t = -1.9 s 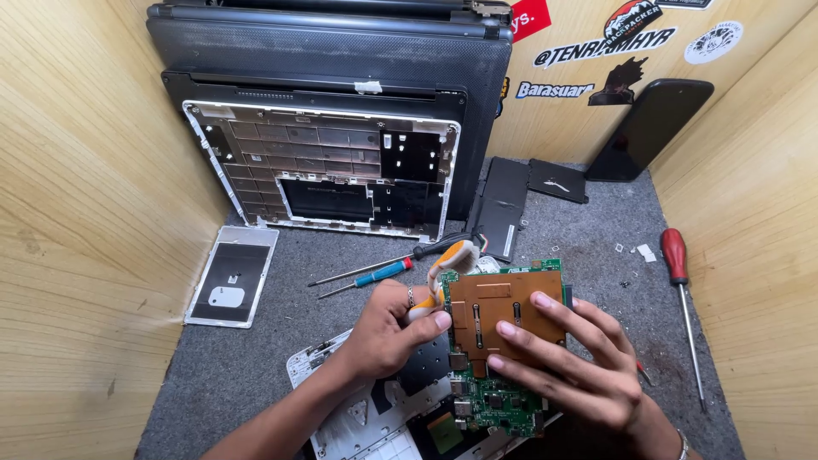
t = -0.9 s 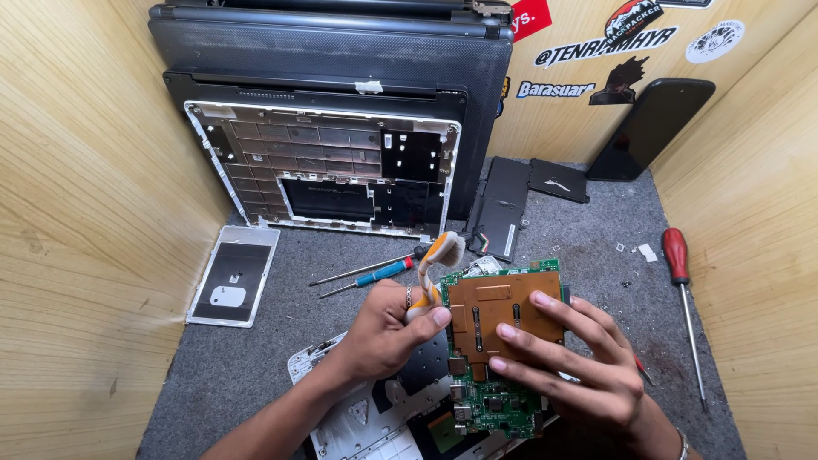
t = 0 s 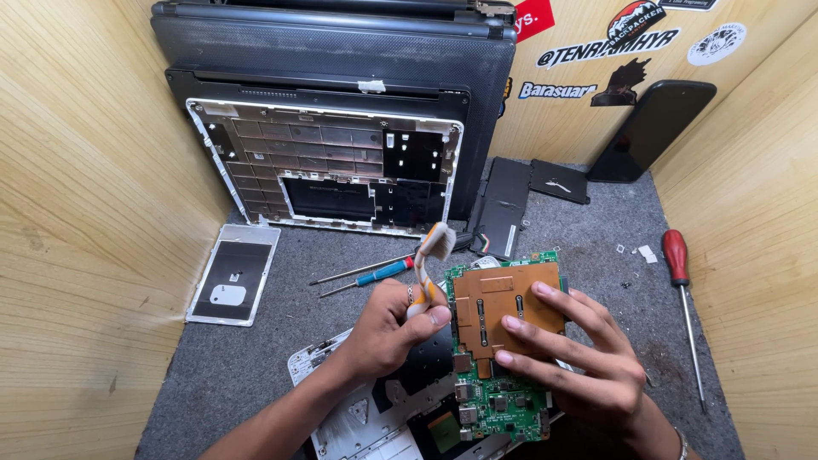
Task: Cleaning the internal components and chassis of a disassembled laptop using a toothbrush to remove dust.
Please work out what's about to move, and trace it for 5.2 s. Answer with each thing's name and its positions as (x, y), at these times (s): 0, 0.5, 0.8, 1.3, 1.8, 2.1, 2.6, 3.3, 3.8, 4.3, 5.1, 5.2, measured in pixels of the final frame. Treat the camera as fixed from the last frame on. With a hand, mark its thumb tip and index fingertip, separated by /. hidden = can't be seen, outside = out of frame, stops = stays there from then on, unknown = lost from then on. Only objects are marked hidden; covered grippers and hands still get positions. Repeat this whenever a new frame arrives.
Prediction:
orange and white toothbrush: (421, 272) (427, 276) (430, 274) (443, 280) (445, 276) (433, 283) (410, 285) (422, 294) (439, 313) stops
left hand: (447, 310)/(421, 334) (449, 318)/(430, 334) (453, 311)/(430, 333) (456, 320)/(451, 330) (453, 317)/(435, 335) (451, 317)/(423, 337) (442, 316)/(412, 334) (450, 328)/(429, 342) (466, 350)/(436, 351) (468, 354)/(432, 353) (464, 352)/(428, 351) (464, 354)/(457, 346)
right hand: (543, 363)/(501, 353) (544, 357)/(501, 348) (551, 351)/(505, 343) (550, 346)/(505, 342) (550, 349)/(503, 342) (535, 351)/(500, 345) (537, 356)/(498, 350) (555, 366)/(509, 353) (560, 369)/(519, 349) (551, 370)/(516, 352) stops

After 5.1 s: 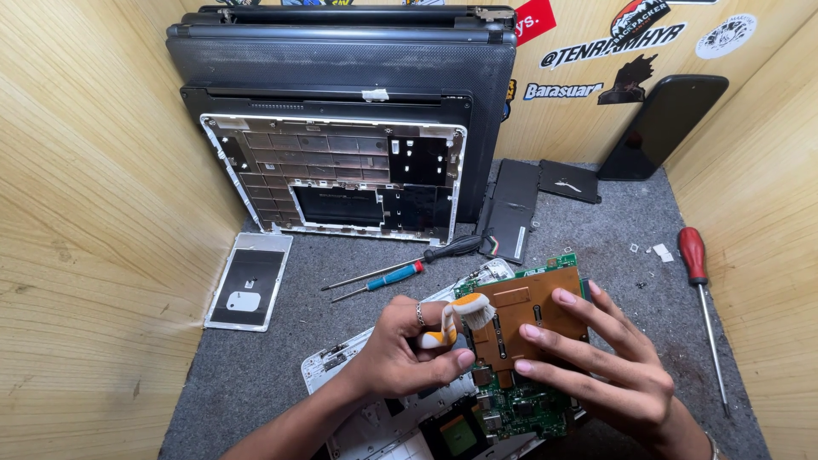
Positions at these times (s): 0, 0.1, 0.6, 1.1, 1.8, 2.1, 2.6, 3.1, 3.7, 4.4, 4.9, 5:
orange and white toothbrush: (449, 321) (449, 318) (455, 319) (456, 317) (455, 316) (455, 316) (455, 315) (457, 321) (457, 319) (442, 263) (448, 276) (438, 268)
green laptop motherboard with copper plate: (527, 348) (525, 347) (524, 349) (524, 348) (523, 348) (521, 349) (522, 350) (521, 351) (520, 351) (529, 347) (506, 345) (502, 335)
left hand: (472, 355)/(437, 355) (472, 357)/(465, 349) (470, 356)/(450, 353) (469, 356)/(451, 353) (467, 355)/(456, 353) (465, 354)/(456, 352) (466, 350)/(452, 352) (462, 357)/(435, 352) (460, 354)/(445, 354) (435, 293)/(455, 301) (466, 322)/(479, 315) (460, 311)/(429, 325)
right hand: (559, 373)/(521, 356) (558, 374)/(520, 357) (556, 374)/(518, 360) (557, 376)/(519, 358) (557, 377)/(518, 360) (560, 378)/(517, 361) (551, 380)/(514, 360) (555, 384)/(514, 364) (556, 383)/(513, 365) (565, 376)/(524, 356) (546, 374)/(497, 355) (557, 347)/(500, 338)

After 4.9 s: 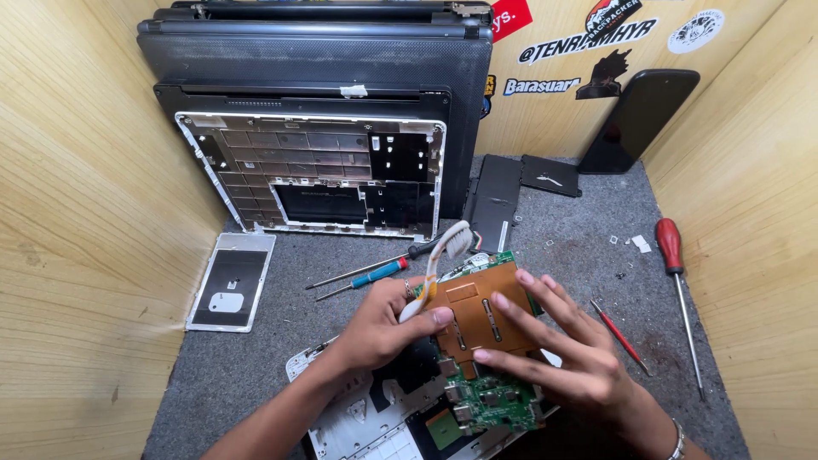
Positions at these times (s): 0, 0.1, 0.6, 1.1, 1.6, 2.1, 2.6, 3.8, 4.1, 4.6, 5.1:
orange and white toothbrush: (431, 271) (421, 263) (432, 266) (451, 266) (439, 266) (465, 296) (476, 292) (485, 298) (485, 298) (500, 320) (484, 297)
green laptop motherboard with copper plate: (488, 337) (484, 327) (485, 329) (554, 292) (554, 303) (547, 303) (534, 309) (519, 325) (520, 325) (523, 330) (536, 319)
left hand: (449, 316)/(463, 308) (443, 304)/(413, 320) (450, 305)/(429, 325) (430, 285)/(436, 277) (409, 277)/(415, 276) (430, 300)/(434, 294) (448, 303)/(448, 296) (448, 306)/(468, 288) (448, 303)/(464, 295) (451, 323)/(483, 311) (448, 306)/(461, 292)
right hand: (526, 364)/(479, 347) (537, 338)/(482, 330) (512, 325)/(490, 293) (576, 268)/(565, 245) (576, 278)/(566, 269) (580, 284)/(561, 266) (577, 285)/(548, 288) (540, 309)/(528, 298) (516, 325)/(533, 294) (518, 334)/(532, 297) (542, 312)/(541, 279)

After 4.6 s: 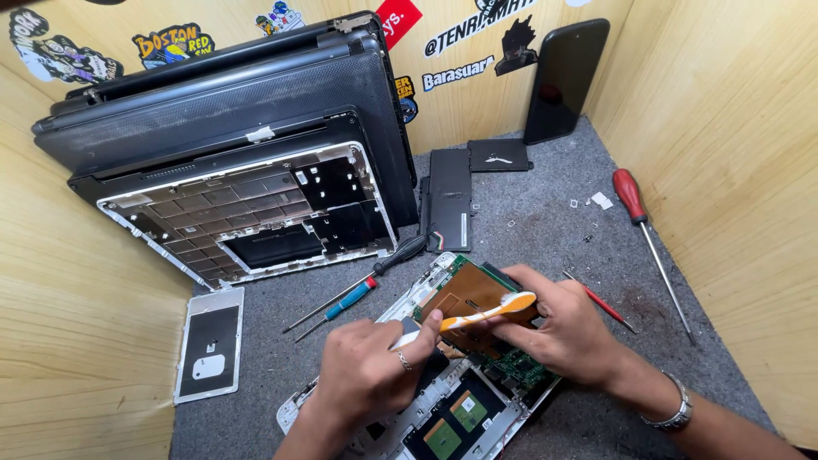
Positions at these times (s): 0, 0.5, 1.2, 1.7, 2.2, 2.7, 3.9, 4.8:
orange and white toothbrush: (461, 321) (441, 302) (410, 285) (464, 333) (456, 330) (414, 332) (405, 283) (458, 313)
green laptop motherboard with copper plate: (488, 325) (494, 313) (494, 319) (496, 384) (492, 388) (471, 362) (481, 267) (562, 220)
left hand: (416, 336)/(441, 317) (408, 320)/(416, 303) (397, 315)/(393, 302) (451, 365)/(431, 375) (444, 359)/(429, 371) (437, 385)/(425, 366) (408, 319)/(412, 298) (423, 330)/(421, 321)
right hand: (485, 329)/(490, 289) (496, 305)/(492, 270) (500, 308)/(492, 286) (468, 356)/(453, 341) (477, 343)/(451, 321) (507, 357)/(495, 324) (486, 320)/(471, 294) (538, 282)/(537, 273)

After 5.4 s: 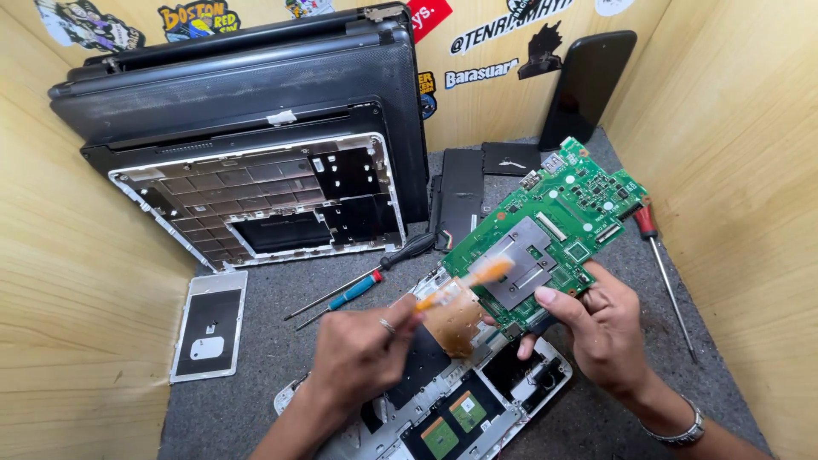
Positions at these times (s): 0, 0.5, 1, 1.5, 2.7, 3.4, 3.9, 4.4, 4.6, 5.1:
orange and white toothbrush: (449, 290) (432, 279) (438, 283) (462, 314) (423, 286) (464, 326) (436, 300) (422, 285) (414, 282) (413, 279)
green laptop motherboard with copper plate: (546, 239) (530, 239) (538, 237) (551, 227) (529, 236) (470, 307) (495, 316) (497, 308) stops
left hand: (416, 319)/(419, 313) (400, 309)/(399, 303) (407, 314)/(408, 305) (425, 333)/(426, 326) (390, 304)/(388, 297) (430, 337)/(422, 326) (399, 322)/(396, 320) (392, 309)/(386, 308) (381, 304)/(377, 298) (386, 301)/(378, 299)
right hand: (541, 292)/(535, 272) (524, 295)/(521, 282) (534, 293)/(529, 274) (540, 285)/(574, 313) (527, 293)/(521, 284) (494, 351)/(481, 324) (533, 337)/(532, 340) (534, 326)/(548, 336) (535, 320)/(556, 330) (534, 323)/(543, 349)

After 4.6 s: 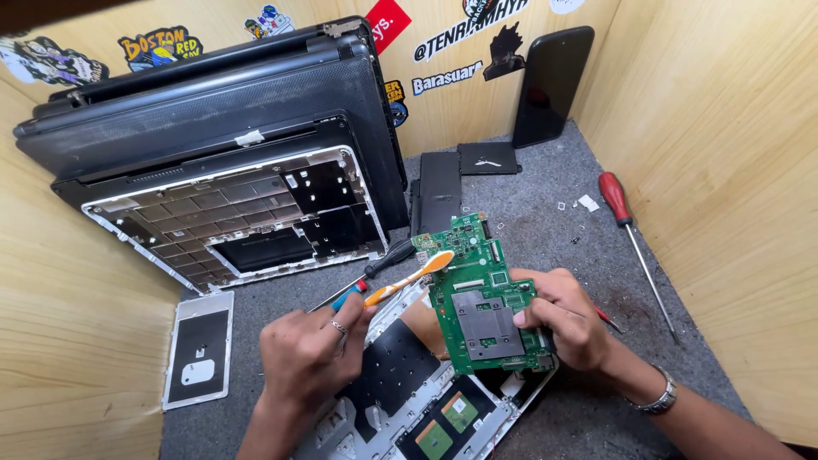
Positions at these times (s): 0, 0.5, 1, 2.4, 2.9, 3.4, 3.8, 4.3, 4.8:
orange and white toothbrush: (397, 285) (396, 282) (430, 306) (396, 300) (430, 308) (340, 260) (366, 287) (292, 286) (281, 288)
green laptop motherboard with copper plate: (481, 298) (478, 299) (474, 307) (478, 308) (478, 319) (476, 318) (471, 325) (415, 321) (402, 315)
left hand: (366, 309)/(362, 304) (371, 306)/(363, 304) (400, 324)/(388, 317) (368, 317)/(355, 314) (398, 330)/(386, 329) (321, 285)/(311, 287) (363, 314)/(363, 320) (372, 328)/(341, 324) (360, 319)/(328, 323)
right hand: (518, 312)/(539, 320) (519, 314)/(531, 339) (511, 325)/(538, 333) (516, 327)/(526, 335) (516, 335)/(506, 335) (524, 327)/(491, 325) (516, 342)/(491, 340) (477, 345)/(449, 302) (472, 339)/(441, 287)

